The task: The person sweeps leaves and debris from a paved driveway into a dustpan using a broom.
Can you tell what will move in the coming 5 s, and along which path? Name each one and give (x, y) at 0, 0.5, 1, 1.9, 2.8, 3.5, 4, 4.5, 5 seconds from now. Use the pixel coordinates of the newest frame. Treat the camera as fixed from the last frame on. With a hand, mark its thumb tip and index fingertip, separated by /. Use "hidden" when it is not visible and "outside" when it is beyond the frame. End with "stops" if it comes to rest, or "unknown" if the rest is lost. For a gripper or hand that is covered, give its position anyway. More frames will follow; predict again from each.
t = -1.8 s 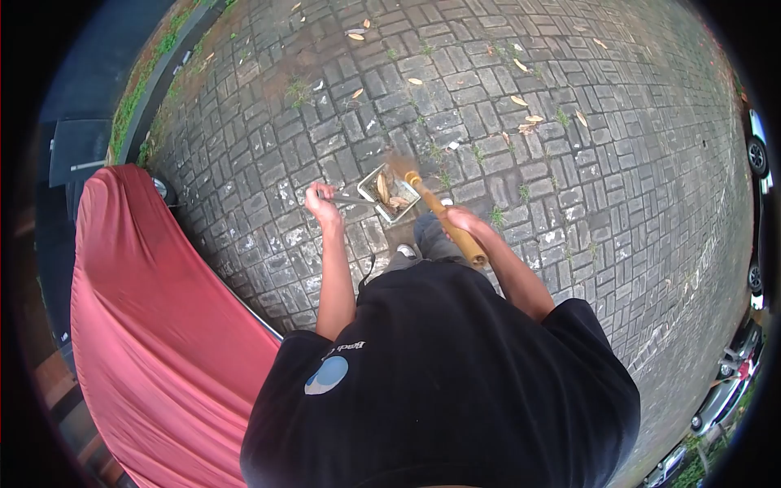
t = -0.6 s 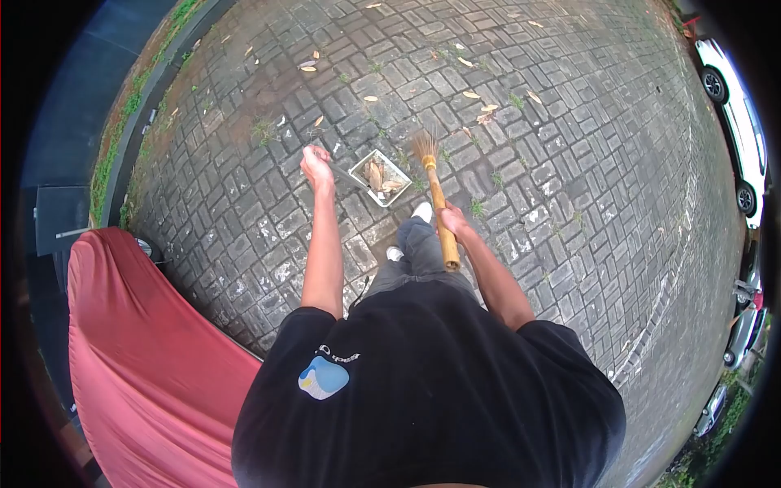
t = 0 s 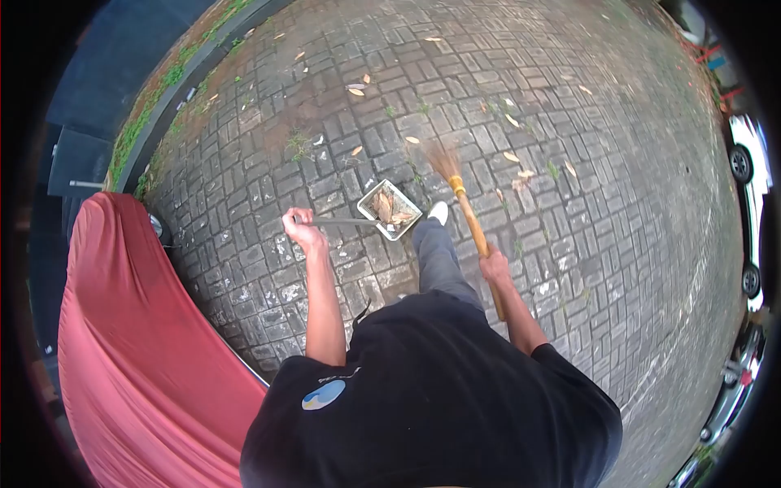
stick broom with bamboo handle: (469, 216) (457, 143) (410, 139) (339, 147) (322, 169) (402, 163) (485, 205) (508, 191) (564, 175)
white long-handled dustpan: (389, 210) (371, 116) (340, 123) (281, 155) (264, 172) (276, 160) (349, 119) (481, 105) (514, 104)
left hand: (288, 211)/(299, 219) (284, 129)/(292, 136) (268, 118)/(278, 121) (215, 158)/(224, 159) (204, 189)/(213, 192) (217, 167)/(224, 174) (276, 104)/(277, 114) (417, 56)/(417, 64) (478, 49)/(479, 59)
right hand: (484, 255)/(491, 239) (453, 165)/(454, 162) (425, 156)/(424, 154) (352, 164)/(355, 158) (330, 179)/(333, 176) (406, 181)/(417, 179) (477, 222)/(482, 224) (504, 199)/(501, 199) (558, 186)/(556, 187)

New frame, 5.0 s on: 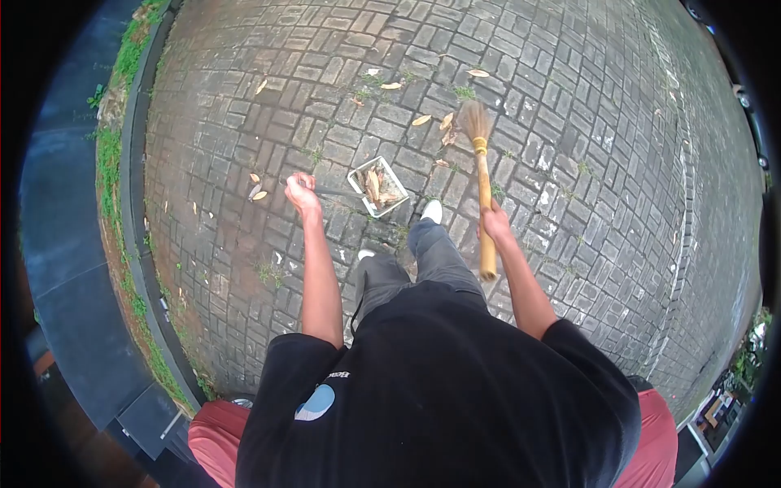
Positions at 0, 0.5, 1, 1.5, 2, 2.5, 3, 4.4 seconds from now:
stick broom with bamboo handle: (483, 183) (467, 184) (449, 183) (398, 163) (412, 177) (443, 205) (456, 216) (478, 160)
white long-handled dustpan: (378, 187) (362, 188) (350, 186) (347, 188) (348, 189) (352, 183) (366, 177) (373, 125)
dry yellow leaf: (421, 120) (364, 145) (354, 144) (352, 146) hidden hidden hidden hidden
dry yellow leaf: (447, 121) (409, 118) (370, 139) hidden hidden hidden hidden hidden
left hand: (293, 175)/(305, 184) (280, 180)/(294, 187) (269, 195)/(287, 196) (267, 195)/(285, 195) (272, 192)/(288, 197) (280, 193)/(295, 201) (296, 162)/(304, 176) (293, 117)/(304, 127)
right hand: (486, 208)/(485, 201) (476, 204)/(474, 194) (460, 194)/(458, 194) (406, 169)/(407, 169) (422, 195)/(420, 188) (463, 227)/(464, 213) (469, 228)/(463, 226) (494, 181)/(490, 173)

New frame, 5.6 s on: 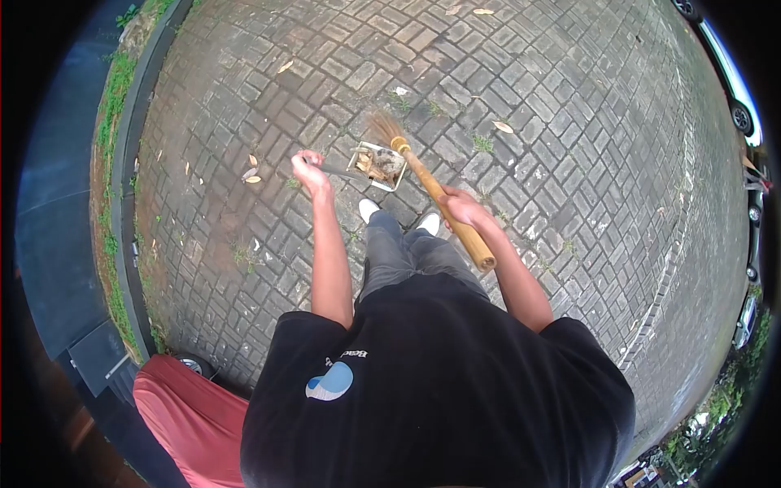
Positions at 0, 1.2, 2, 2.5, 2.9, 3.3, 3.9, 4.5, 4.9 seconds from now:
stick broom with bamboo handle: (431, 185) (391, 200) (423, 196) (531, 153) (534, 151) (558, 143) (570, 133) (571, 148) (546, 142)
white long-handled dustpan: (377, 166) (326, 161) (352, 153) (463, 97) (527, 83) (527, 79) (517, 76) stops
left hand: (298, 153)/(310, 158) (294, 150)/(313, 166) (312, 138)/(324, 153) (410, 71)/(413, 92) (488, 51)/(487, 67) (504, 52)/(504, 68) (500, 48)/(498, 65) (499, 47)/(499, 65) (496, 42)/(496, 59)
right hand: (441, 199)/(440, 190) (405, 215)/(408, 203) (443, 227)/(444, 215) (529, 170)/(531, 167) (534, 167)/(531, 165) (560, 160)/(559, 158) (575, 147)/(571, 144) (574, 161)/(569, 161) (562, 167)/(553, 165)

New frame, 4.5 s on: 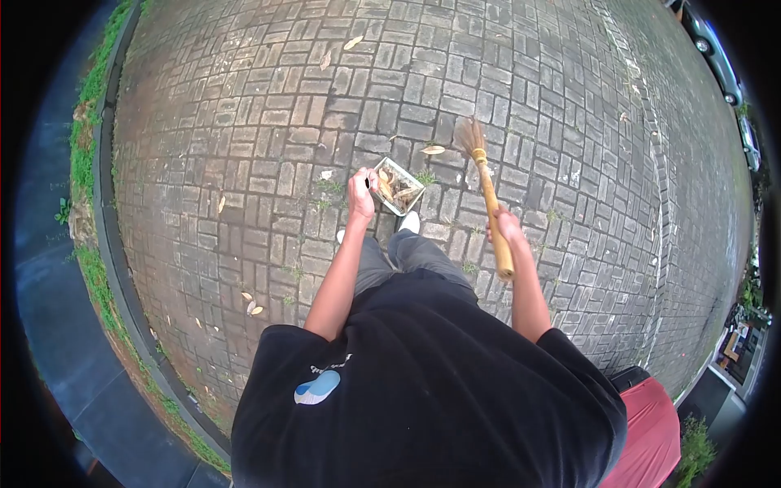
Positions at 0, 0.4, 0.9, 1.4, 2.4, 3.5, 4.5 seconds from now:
stick broom with bamboo handle: (489, 194) (459, 216) (463, 209) (459, 213) (467, 211) (380, 172) (302, 190)
white long-handled dustpan: (397, 187) (396, 187) (399, 188) (400, 189) (387, 202) (244, 249) (184, 271)
left hand: (360, 167)/(370, 184) (353, 168)/(364, 184) (354, 167)/(366, 183) (360, 164)/(369, 181) (339, 181)/(351, 197) (202, 317)/(223, 308) (165, 297)/(177, 296)
right hand: (496, 211)/(494, 205) (483, 238)/(476, 232) (478, 221)/(470, 222) (472, 223)/(465, 220) (483, 232)/(478, 219) (403, 196)/(408, 196) (312, 197)/(319, 199)

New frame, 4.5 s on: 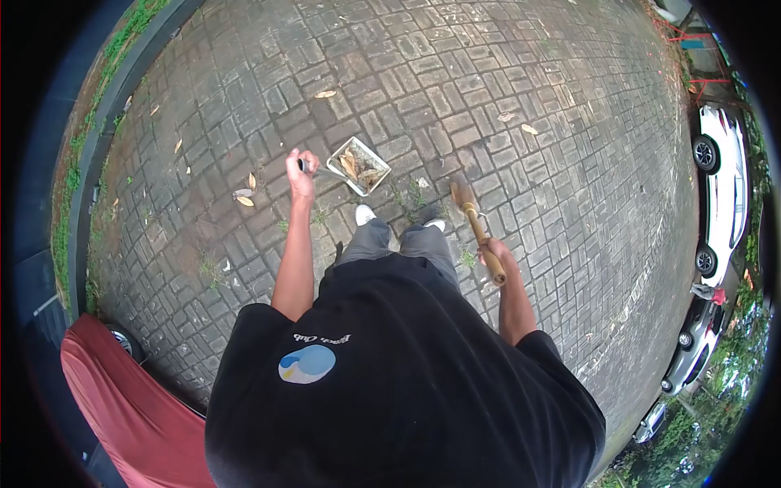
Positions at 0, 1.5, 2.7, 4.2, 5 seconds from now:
stick broom with bamboo handle: (477, 227) (449, 233) (268, 168) (235, 243) (246, 237)
white long-handled dustpan: (359, 166) (350, 195) (229, 233) (193, 304) (198, 288)
dry yellow leaf: (245, 201) (245, 201) (245, 201) (205, 260) hidden
left hand: (293, 150)/(307, 168) (258, 171)/(282, 185) (202, 307)/(218, 297) (173, 319)/(186, 318) (172, 326)/(185, 325)
right hand: (481, 242)/(479, 245) (453, 265)/(457, 250) (288, 174)/(288, 169) (244, 247)/(246, 241) (266, 249)/(269, 230)

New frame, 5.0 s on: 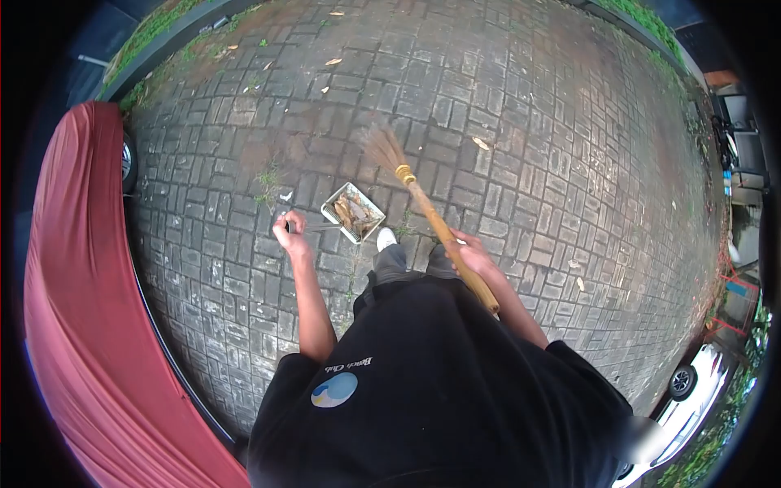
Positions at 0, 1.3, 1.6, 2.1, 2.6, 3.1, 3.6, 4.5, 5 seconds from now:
stick broom with bamboo handle: (432, 216) (586, 172) (572, 170) (541, 178) (565, 180) (585, 214) (619, 274) (642, 311) (632, 307)
white long-handled dustpan: (353, 212) (554, 126) (554, 124) (527, 117) (524, 119) (579, 151) (630, 226) (659, 271) (659, 278)
dry yellow leaf: (580, 284) (580, 284) (580, 284) (580, 284) (580, 284) (580, 284) (580, 284) (580, 284) (643, 293)
left hand: (280, 216)/(295, 229) (527, 90)/(527, 103) (523, 80)/(522, 94) (511, 78)/(509, 93) (493, 71)/(493, 87) (545, 80)/(541, 96) (637, 155)/(630, 165) (671, 243)/(668, 246) (668, 257)/(663, 261)
right hand: (450, 243)/(452, 228) (594, 189)/(588, 184) (576, 184)/(572, 183) (553, 195)/(545, 191) (570, 198)/(568, 196) (588, 224)/(579, 226) (618, 283)/(608, 286) (642, 311)/(636, 316) (631, 309)/(627, 309)

